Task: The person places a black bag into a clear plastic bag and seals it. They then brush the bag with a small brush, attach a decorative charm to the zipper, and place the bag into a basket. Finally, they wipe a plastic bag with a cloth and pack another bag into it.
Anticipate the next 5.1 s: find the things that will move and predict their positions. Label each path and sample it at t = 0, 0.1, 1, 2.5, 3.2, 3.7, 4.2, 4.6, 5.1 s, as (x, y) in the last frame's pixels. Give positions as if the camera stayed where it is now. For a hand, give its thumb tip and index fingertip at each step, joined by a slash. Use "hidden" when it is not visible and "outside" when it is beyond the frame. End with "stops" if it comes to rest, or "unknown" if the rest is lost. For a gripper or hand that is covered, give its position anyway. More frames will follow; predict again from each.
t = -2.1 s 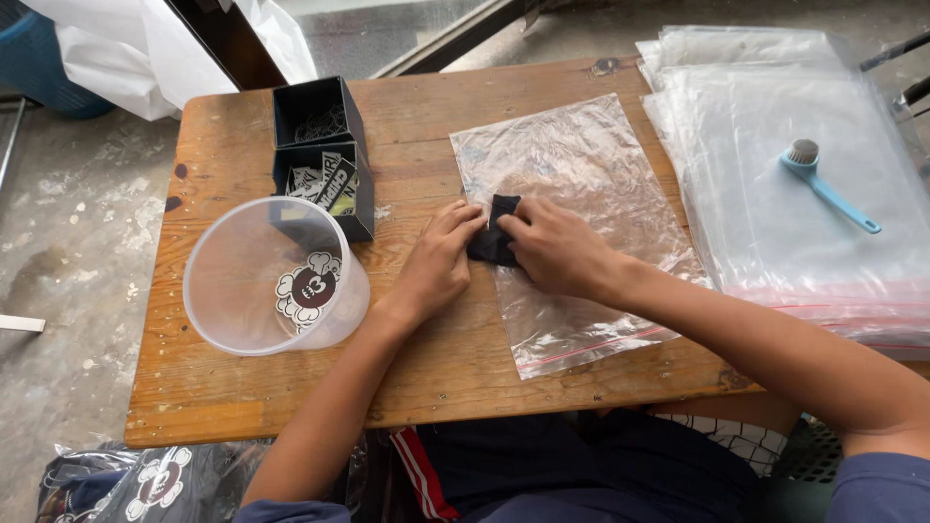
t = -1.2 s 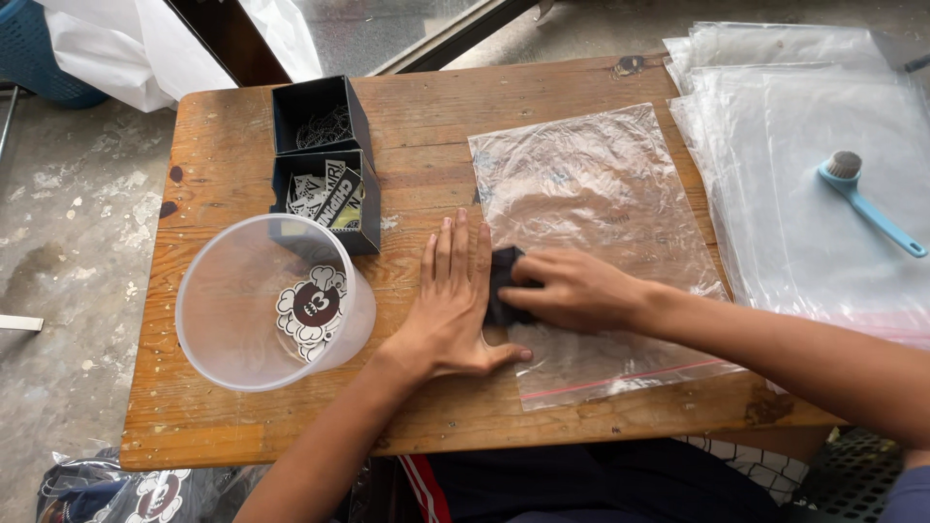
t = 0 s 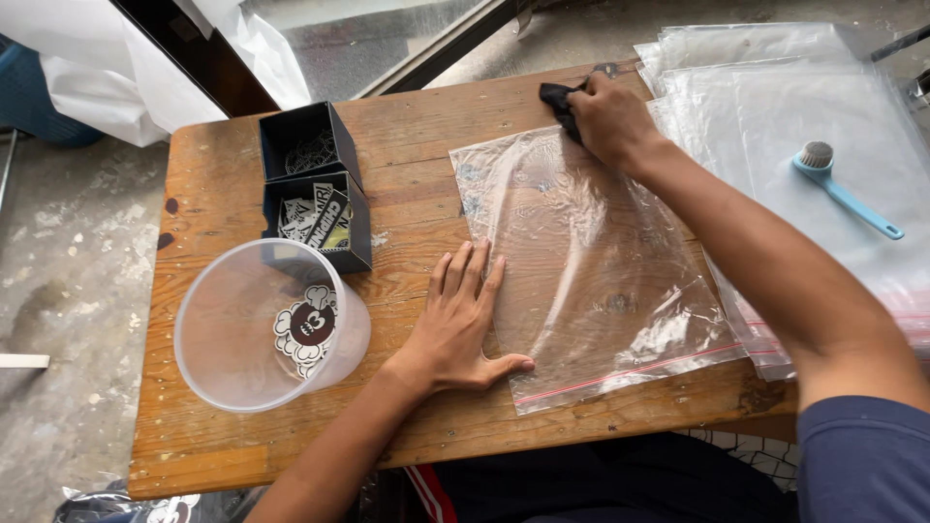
black wiping cloth: (562, 108) (560, 123) (546, 212) (636, 323) (634, 273) (518, 323) (502, 315) (445, 146) (518, 249)
left hand: (535, 376)/(503, 260) (535, 374)/(501, 259) (540, 374)/(506, 252) (537, 413)/(525, 276) (536, 414)/(526, 277) (498, 320)/(509, 254) (522, 377)/(486, 247) (527, 381)/(489, 248) (535, 368)/(504, 250)
right hand: (578, 114)/(573, 109) (576, 129)/(568, 122) (564, 227)/(561, 216) (651, 349)/(641, 323) (657, 313)/(644, 275) (528, 350)/(502, 330) (514, 331)/(504, 326) (461, 151)/(459, 148) (525, 263)/(506, 254)

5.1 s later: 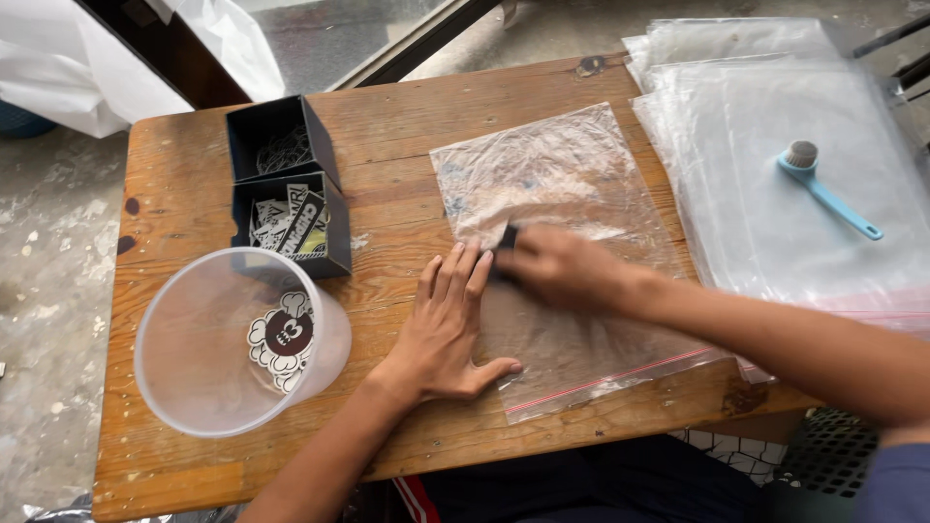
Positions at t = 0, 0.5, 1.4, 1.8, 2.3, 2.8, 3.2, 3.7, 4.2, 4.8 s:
black wiping cloth: (504, 253) (536, 216) (642, 264) (498, 387) (492, 406) (756, 301) (888, 210) (599, 304) (476, 434) (452, 243)
clear plastic zip bag: (570, 261) (570, 261) (570, 261) (570, 261) (570, 261) (579, 293) (581, 250) (531, 246) (560, 271) (560, 271)
left hand: (523, 376)/(491, 256) (522, 374)/(489, 257) (519, 387)/(499, 275) (486, 316)/(504, 280) (454, 325)/(496, 275) (515, 300)/(506, 301) (450, 208)/(466, 228) (457, 261)/(428, 247) (468, 277)/(475, 244) (503, 381)/(448, 242)
right hand: (512, 267)/(492, 257) (555, 234)/(547, 225) (658, 299)/(650, 278) (512, 414)/(513, 407) (528, 421)/(505, 420) (791, 286)/(763, 266) outside (600, 297)/(580, 277) (520, 434)/(486, 435) (468, 264)/(454, 260)

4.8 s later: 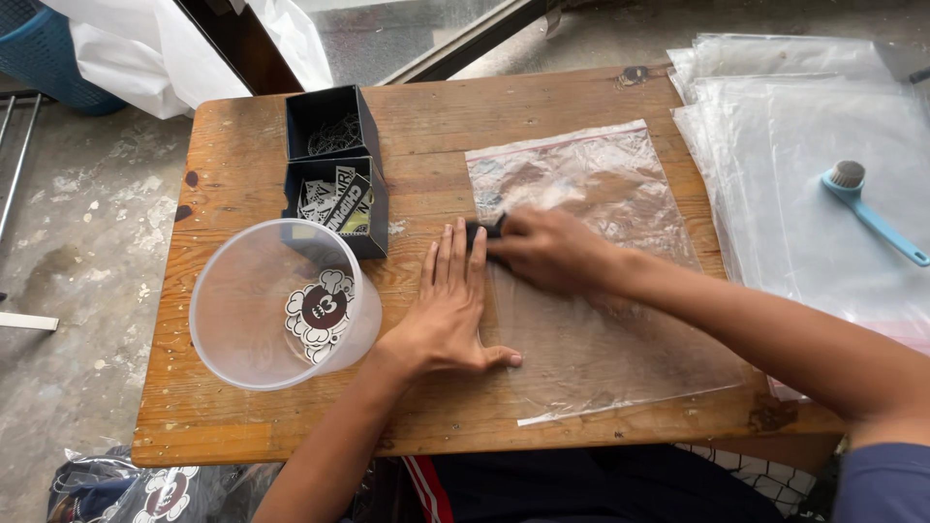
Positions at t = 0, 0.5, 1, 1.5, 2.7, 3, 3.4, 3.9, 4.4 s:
black wiping cloth: (487, 235) (501, 222) (593, 114) (550, 268) (543, 356) (687, 241) (651, 327) (695, 283) (664, 212)
left hand: (525, 373)/(484, 233) (538, 345)/(479, 216) (538, 357)/(508, 231) (538, 377)/(521, 239) (538, 402)/(543, 258) (543, 403)/(550, 265) (545, 434)/(548, 306) (543, 435)/(549, 303) (551, 409)/(550, 300)
right hand: (500, 257)/(488, 252) (520, 234)/(506, 226) (597, 131)/(619, 134) (553, 281)/(552, 278) (557, 377)/(539, 362) (705, 281)/(697, 262) (670, 359)/(665, 351) (712, 323)/(712, 310) (684, 201)/(677, 205)

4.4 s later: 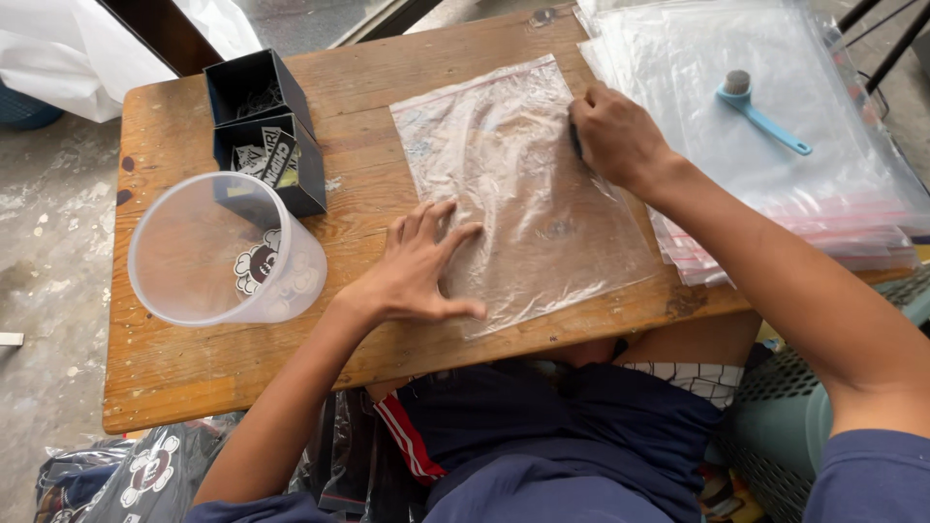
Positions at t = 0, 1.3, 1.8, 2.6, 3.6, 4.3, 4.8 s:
black wiping cloth: (577, 134) (444, 247) (416, 93) (534, 211) (743, 172) stops
clear plastic zip bag: (519, 195) (519, 195) (519, 195) (519, 195) (518, 141) (518, 201) (501, 186)
left hand: (487, 319)/(481, 227) (426, 259)/(410, 150) (454, 269)/(427, 167) (460, 281)/(472, 221) (423, 106)/(434, 131) (495, 312)/(498, 276) (500, 282)/(492, 287)
right hand: (594, 121)/(589, 126) (453, 234)/(435, 230) (423, 83)/(435, 86) (551, 250)/(529, 222) (641, 159)/(625, 170) (588, 126)/(564, 80) (532, 244)/(537, 217)

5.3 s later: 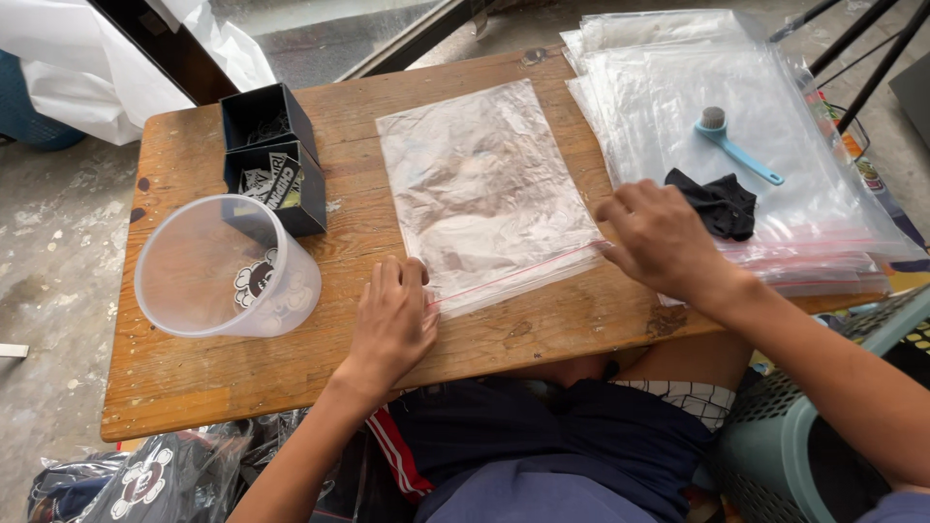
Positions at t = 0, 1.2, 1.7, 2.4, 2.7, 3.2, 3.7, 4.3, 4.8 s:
clear plastic zip bag: (487, 196) (467, 185) (467, 185) (467, 185) (467, 185) (467, 185) (467, 185) (467, 185) (475, 199)
black pouch with skull tag: hidden (814, 496) (796, 492) outside (816, 371) (579, 319) (521, 271) (584, 278) (646, 325)
left hand: (427, 304)/(421, 284) (839, 442)/(822, 432) (747, 424)/(746, 391) outside (799, 298)/(771, 280) (539, 255)/(528, 246) (520, 232)/(511, 241) (518, 299)/(513, 277) (491, 292)/(482, 293)
right hand: (599, 245)/(600, 218) (882, 500)/(903, 504) (848, 510)/(871, 513) outside (925, 434)/(929, 398) (663, 279)/(635, 269) (516, 314)/(537, 227) (599, 275)/(584, 225) (650, 308)/(638, 262)

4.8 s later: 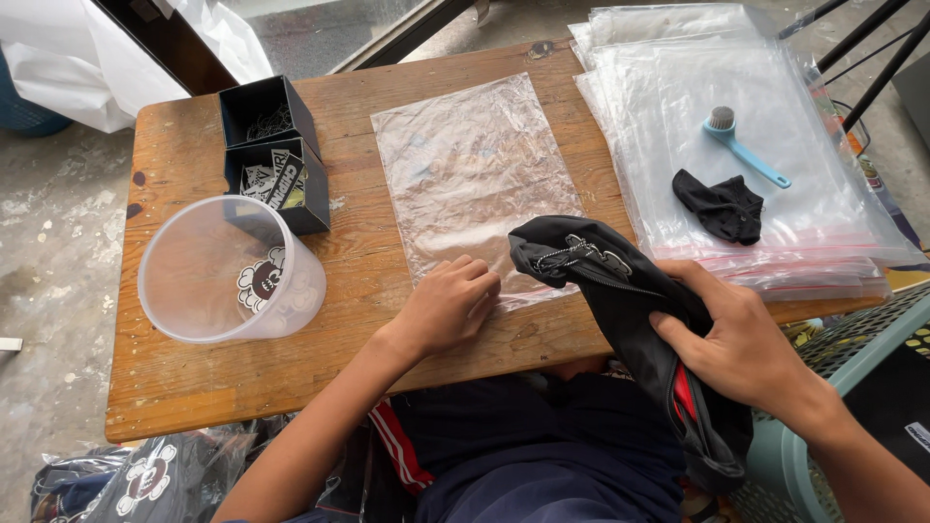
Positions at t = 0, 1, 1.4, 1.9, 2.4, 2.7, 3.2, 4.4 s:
clear plastic zip bag: (477, 196) (479, 180) (478, 166) (481, 182) (491, 182) (490, 179) (501, 166) (509, 192)
black pouch with skull tag: (654, 334) (591, 298) (553, 266) (538, 276) (537, 261) (532, 258) (520, 217) (508, 186)
left hand: (495, 296)/(486, 297) (547, 235)/(545, 234) (526, 238)/(521, 239) (528, 314)/(498, 268) (528, 354)/(512, 271) (512, 367)/(514, 271) (503, 335)/(487, 258) (445, 313)/(462, 273)
right hand: (659, 317)/(647, 270) (590, 274)/(600, 223) (558, 248)/(592, 217) (597, 291)/(607, 226) (596, 334)/(597, 216) (620, 334)/(586, 234) (591, 296)/(587, 215) (614, 288)/(603, 278)

